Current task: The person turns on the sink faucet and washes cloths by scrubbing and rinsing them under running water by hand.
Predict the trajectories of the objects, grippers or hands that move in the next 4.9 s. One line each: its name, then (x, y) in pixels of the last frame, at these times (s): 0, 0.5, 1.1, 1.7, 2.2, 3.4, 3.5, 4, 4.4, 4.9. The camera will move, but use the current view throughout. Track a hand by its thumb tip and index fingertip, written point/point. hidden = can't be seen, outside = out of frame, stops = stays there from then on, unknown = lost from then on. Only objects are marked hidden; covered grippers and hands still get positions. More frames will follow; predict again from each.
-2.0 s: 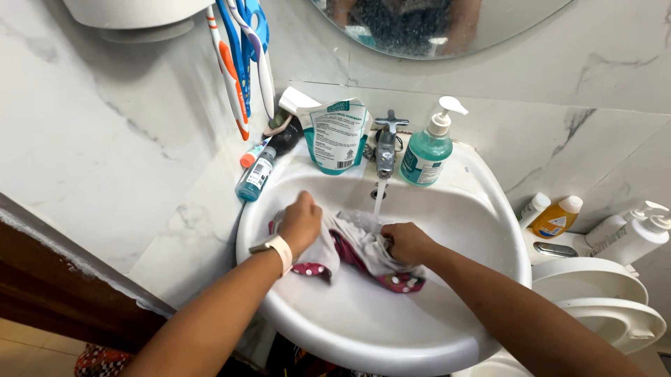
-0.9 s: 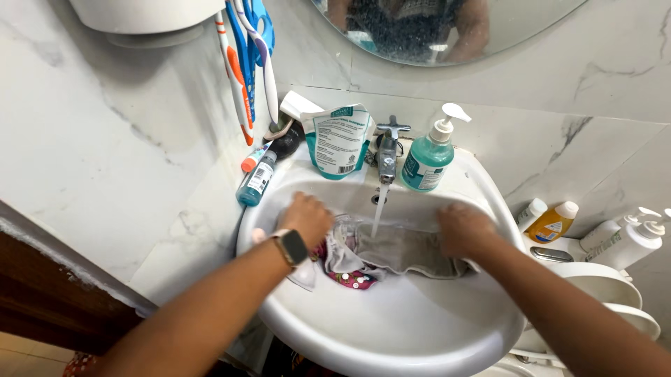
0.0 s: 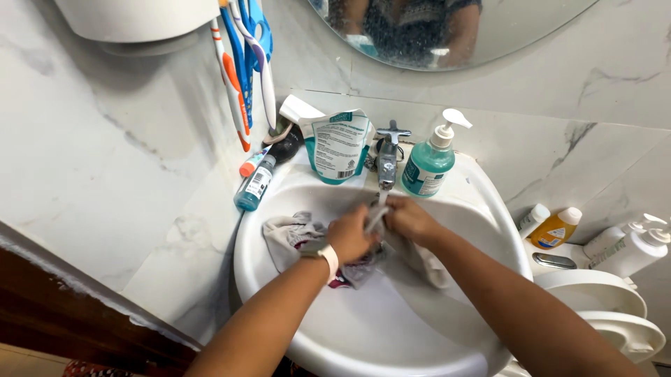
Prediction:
grey and maroon polka-dot cloth bundle: (351, 257) (341, 255) (335, 263) (343, 256) (355, 262) (358, 249) (354, 255) (364, 248) (364, 243) (364, 249)
left hand: (381, 247)/(370, 215) (334, 214)/(321, 207) (328, 215)/(328, 225) (355, 206)/(345, 210) (349, 305)/(341, 296) (340, 300)/(340, 261) (339, 302)/(338, 262) (339, 269)/(335, 262) (336, 258)/(338, 254) (333, 265)/(329, 259)
right hand: (388, 225)/(370, 212) (385, 248)/(375, 244) (374, 256)/(363, 248) (387, 248)/(385, 242) (403, 249)/(393, 248) (358, 286)/(358, 283) (366, 284)/(367, 281) (342, 285)/(343, 284) (366, 269)/(363, 264) (340, 266)/(342, 274)

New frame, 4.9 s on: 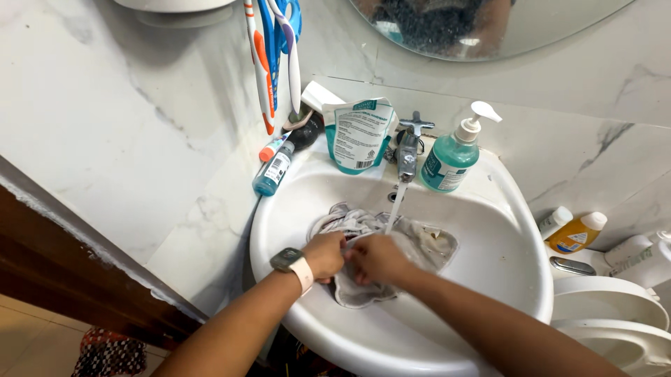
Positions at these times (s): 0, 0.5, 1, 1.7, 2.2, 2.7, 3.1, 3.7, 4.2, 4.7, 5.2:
grey and maroon polka-dot cloth bundle: (377, 243) (372, 251) (377, 248) (377, 265) (357, 282) (357, 290) (374, 290) (385, 294) stops
left hand: (346, 257)/(341, 250) (316, 271)/(322, 248) (316, 276)/(325, 270) (380, 270)/(372, 241) (359, 284)/(351, 257) (367, 285)/(367, 263) (393, 275)/(384, 267) (404, 279)/(392, 271) (394, 286)/(370, 280) (386, 293)/(367, 285) (390, 293)/(372, 280)
right hand: (353, 258)/(354, 266) (346, 281)/(346, 274) (351, 283)/(347, 276) (387, 301)/(381, 282) (395, 285)/(391, 282) (404, 277)/(398, 249) (430, 276)/(426, 277) (471, 296)/(466, 272) (448, 290)/(432, 272) (412, 258)/(399, 249) (402, 255)/(401, 245)

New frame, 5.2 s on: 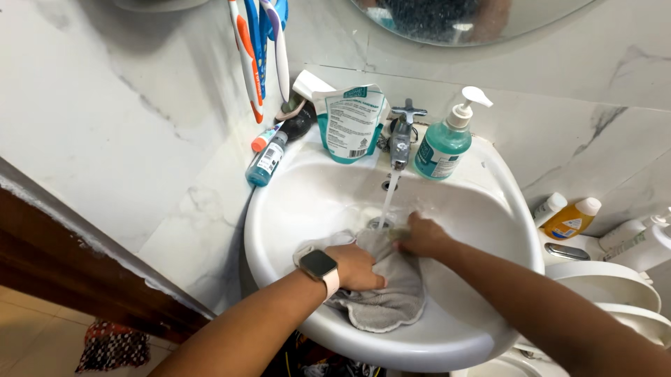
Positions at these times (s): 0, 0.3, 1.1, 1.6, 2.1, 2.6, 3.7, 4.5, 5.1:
grey and maroon polka-dot cloth bundle: (377, 288) (377, 276) (372, 277) (370, 282) (366, 284) (368, 286) (368, 286) (368, 265) (370, 268)
left hand: (384, 285)/(367, 272) (385, 243)/(370, 253) (377, 243)/(359, 243) (367, 249)/(360, 234) (367, 262)/(352, 248) (364, 265)/(350, 255) (368, 258)/(359, 240) (360, 214)/(353, 190) (378, 217)/(381, 206)
right hand: (396, 246)/(396, 237) (395, 199)/(393, 213) (383, 229)/(386, 235) (388, 230)/(400, 233) (370, 251)/(361, 246) (365, 250)/(366, 248) (384, 260)/(390, 256) (383, 218)/(378, 200) (400, 203)/(394, 200)

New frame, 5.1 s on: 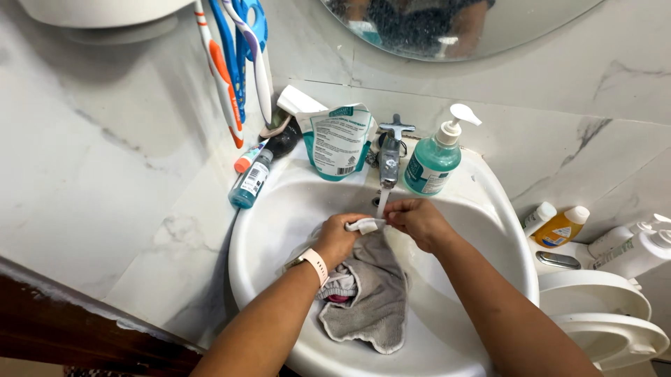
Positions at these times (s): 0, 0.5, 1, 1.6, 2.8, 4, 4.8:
grey and maroon polka-dot cloth bundle: (362, 285) (359, 290) (358, 295) (369, 278) (366, 316) (369, 294) (370, 296)
left hand: (369, 232)/(371, 220) (365, 229)/(369, 229) (377, 279)/(376, 264) (374, 215)/(376, 216) (373, 275)/(376, 284) (371, 235)/(379, 228) (387, 266)/(365, 246)
right hand: (391, 215)/(384, 213) (363, 205)/(370, 211) (388, 227)/(385, 232) (387, 207)/(378, 213) (386, 293)/(388, 297) (382, 219)/(386, 218) (392, 256)/(388, 243)

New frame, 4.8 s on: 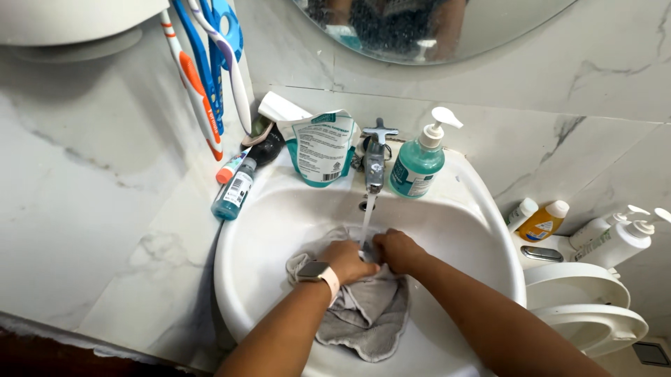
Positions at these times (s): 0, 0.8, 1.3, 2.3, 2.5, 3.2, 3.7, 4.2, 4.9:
grey and maroon polka-dot cloth bundle: (362, 302) (362, 270) (353, 245) (348, 240) (352, 245) (344, 233) (352, 232) stops
left hand: (377, 271)/(355, 252) (366, 212)/(347, 205) (346, 209)/(339, 198) (323, 211)/(339, 211) (331, 209)/(348, 214) (328, 210)/(324, 209) (334, 205)/(345, 212) (336, 206)/(337, 213) (336, 208)/(334, 216)
right hand: (382, 260)/(378, 247) (378, 202)/(376, 210) (353, 258)/(356, 243) (349, 240)/(350, 217) (361, 237)/(357, 219) (355, 224)/(352, 220) (358, 243)/(353, 218) (357, 246)/(353, 212) (358, 247)/(355, 212)

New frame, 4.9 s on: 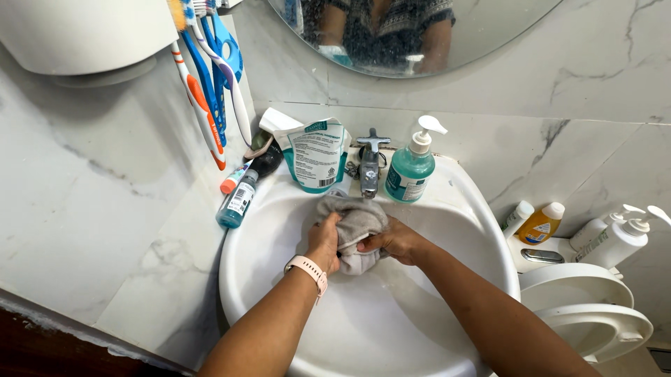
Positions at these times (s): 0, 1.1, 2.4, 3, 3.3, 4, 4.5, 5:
grey and maroon polka-dot cloth bundle: (356, 231) (359, 232) (358, 231) (359, 232) (359, 232) (360, 232) (356, 234) (358, 253)
left hand: (339, 212)/(337, 221) (343, 213)/(341, 218) (343, 213)/(339, 217) (343, 214)/(340, 217) (344, 213)/(341, 217) (344, 214)/(340, 217) (338, 211)/(336, 215) (346, 233)/(341, 242)
right hand: (360, 249)/(357, 217) (367, 249)/(363, 218) (365, 249)/(359, 219) (366, 249)/(361, 219) (366, 250)/(360, 219) (366, 249)/(361, 219) (363, 247)/(357, 222) (376, 239)/(378, 247)

